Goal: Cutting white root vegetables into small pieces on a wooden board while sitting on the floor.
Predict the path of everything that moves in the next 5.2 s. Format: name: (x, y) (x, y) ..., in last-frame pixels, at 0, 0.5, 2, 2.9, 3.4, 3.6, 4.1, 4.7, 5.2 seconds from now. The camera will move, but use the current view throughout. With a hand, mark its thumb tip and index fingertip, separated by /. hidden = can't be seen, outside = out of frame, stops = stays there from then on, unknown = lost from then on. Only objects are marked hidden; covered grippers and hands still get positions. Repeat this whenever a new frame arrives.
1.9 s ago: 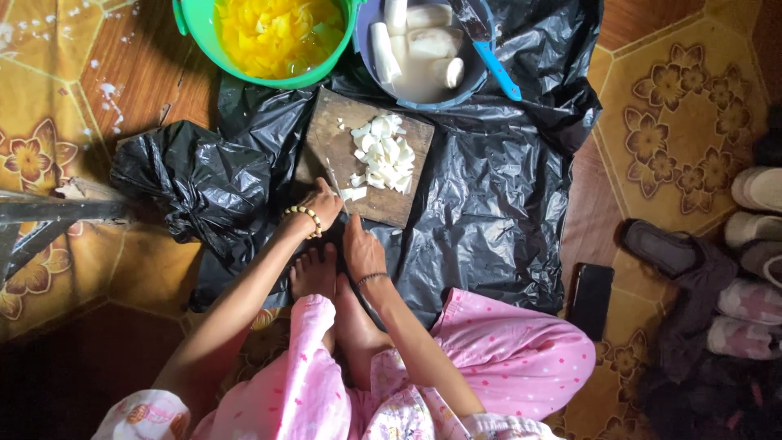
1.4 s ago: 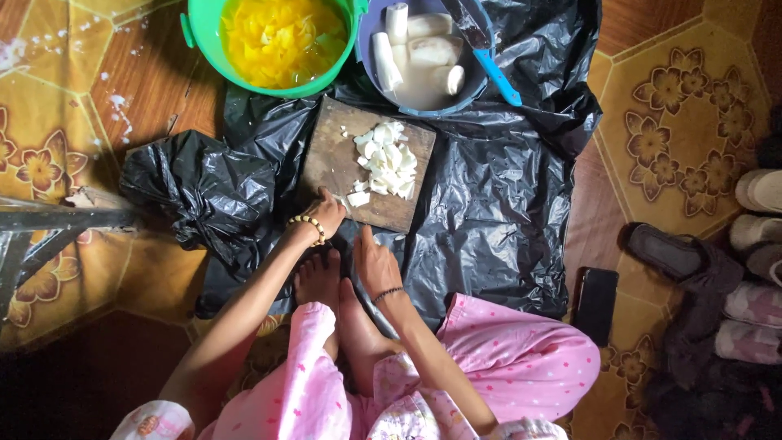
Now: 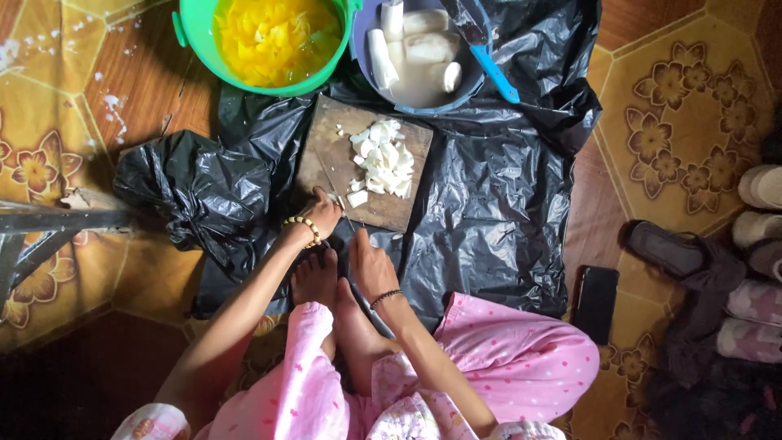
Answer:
kitchen knife with a long steel blade: (343, 209) (337, 198) (336, 196) (339, 207) (333, 193) (335, 194) (364, 188) (346, 207) (340, 188)
left hand: (332, 203)/(322, 199) (331, 206)/(322, 203) (332, 205)/(321, 202) (334, 207)/(319, 201) (334, 206)/(318, 198) (331, 208)/(311, 194) (340, 198)/(319, 176) (331, 199)/(321, 190) (329, 199)/(324, 191)
right hand: (353, 245)/(356, 246) (346, 236)/(351, 231) (344, 234)/(349, 233) (348, 246)/(353, 247) (343, 229)/(349, 226) (345, 230)/(352, 226) (375, 224)/(381, 224) (353, 246)/(357, 247) (349, 224)/(352, 222)

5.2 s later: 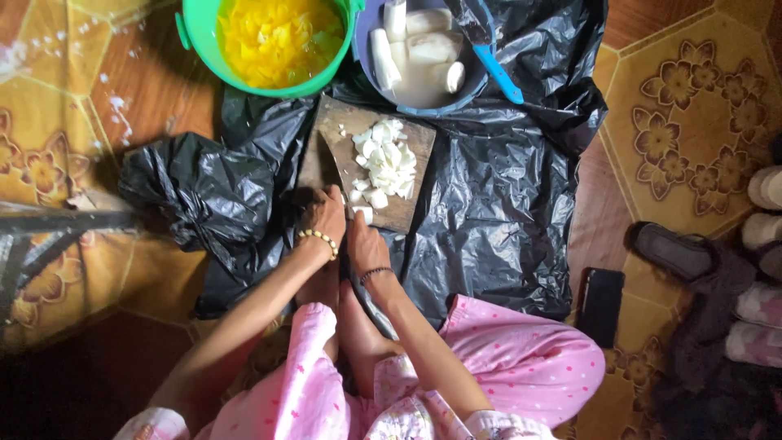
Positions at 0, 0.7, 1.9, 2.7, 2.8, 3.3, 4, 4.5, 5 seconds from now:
kitchen knife with a long steel blade: (343, 191) (370, 197) (355, 205) (344, 195) (345, 195) (349, 212) (342, 192) (347, 213) (344, 203)
right hand: (353, 227)/(356, 225) (376, 240)/(381, 237) (362, 236)/(366, 238) (356, 234)/(361, 225) (357, 234)/(363, 226) (360, 250)/(365, 254) (351, 228)/(356, 223) (359, 253)/(363, 255) (354, 243)/(357, 240)

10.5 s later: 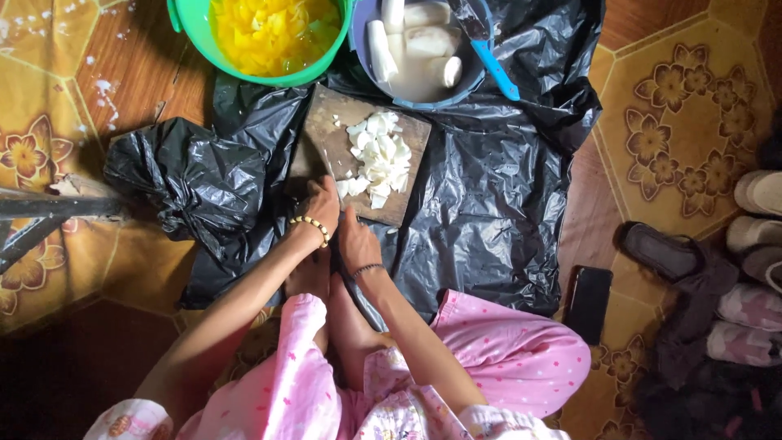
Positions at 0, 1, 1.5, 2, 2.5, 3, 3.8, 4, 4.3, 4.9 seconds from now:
kitchen knife with a long steel blade: (335, 186) (384, 197) (383, 200) (366, 208) (361, 214) (358, 210) (360, 214) (356, 210) (347, 191) (351, 203)
peeled white root vegetable piece: (334, 188) (333, 201) (347, 202) (332, 196) (350, 196) stops
left hand: (326, 198)/(324, 184) (328, 211)/(329, 193) (319, 196)/(343, 211) (338, 195)/(323, 194) (345, 206)/(337, 192) (341, 210)/(339, 196) (340, 212)/(338, 199) (339, 211)/(337, 197) (345, 211)/(337, 196) (337, 213)/(337, 198)
right hand: (344, 227)/(347, 218) (386, 229)/(384, 230) (386, 236)/(384, 236) (372, 245)/(376, 239) (371, 252)/(375, 248) (368, 250)/(370, 247) (370, 250)/(373, 248) (365, 250)/(369, 246) (357, 232)/(361, 227) (363, 242)/(366, 238)

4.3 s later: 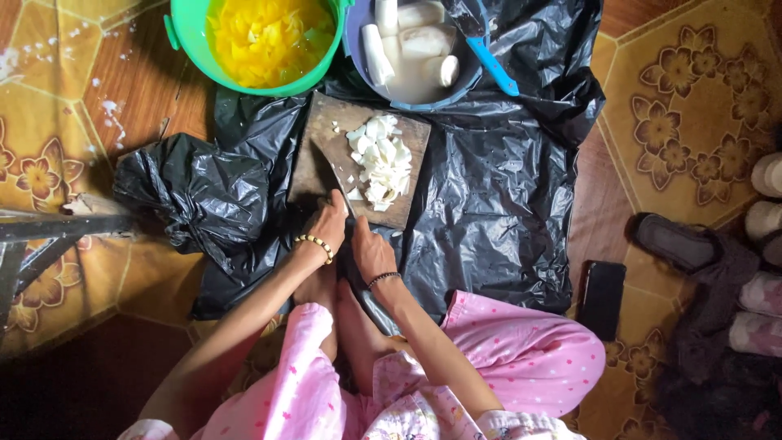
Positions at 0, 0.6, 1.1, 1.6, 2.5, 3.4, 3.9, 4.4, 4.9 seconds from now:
kitchen knife with a long steel blade: (345, 196) (349, 207) (341, 192) (352, 214) (355, 184) (355, 214) (346, 195) (356, 213) (346, 197)
right hand: (356, 235)/(360, 231) (361, 246)/(364, 241) (355, 230)/(359, 226) (365, 252)/(369, 250) (376, 211)/(383, 203) (373, 249)/(374, 249) (360, 229)/(364, 226) (371, 251)/(376, 250) (362, 233)/(366, 223)

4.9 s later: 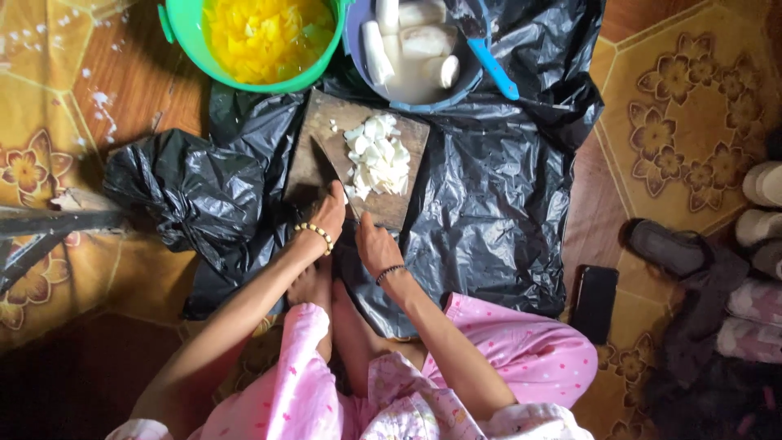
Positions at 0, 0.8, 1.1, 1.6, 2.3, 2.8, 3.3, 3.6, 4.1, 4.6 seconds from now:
kitchen knife with a long steel blade: (345, 193) (351, 204) (346, 191) (357, 205) (362, 217) (357, 225) (347, 205) (350, 212) (344, 210) (340, 194)
left hand: (333, 215)/(334, 192) (329, 203)/(330, 187) (332, 200)/(332, 190) (343, 202)/(318, 182) (336, 205)/(327, 191) (329, 209)/(330, 195) (333, 205)/(328, 189) (330, 208)/(329, 193) (325, 209)/(329, 192) (323, 211)/(326, 188)
right hand: (361, 230)/(364, 220) (362, 239)/(365, 235) (357, 226)/(362, 224) (369, 239)/(373, 235) (371, 251)/(375, 253) (366, 262)/(371, 262) (358, 241)/(360, 238) (361, 250)/(365, 247) (356, 248)/(358, 246) (354, 234)/(356, 228)

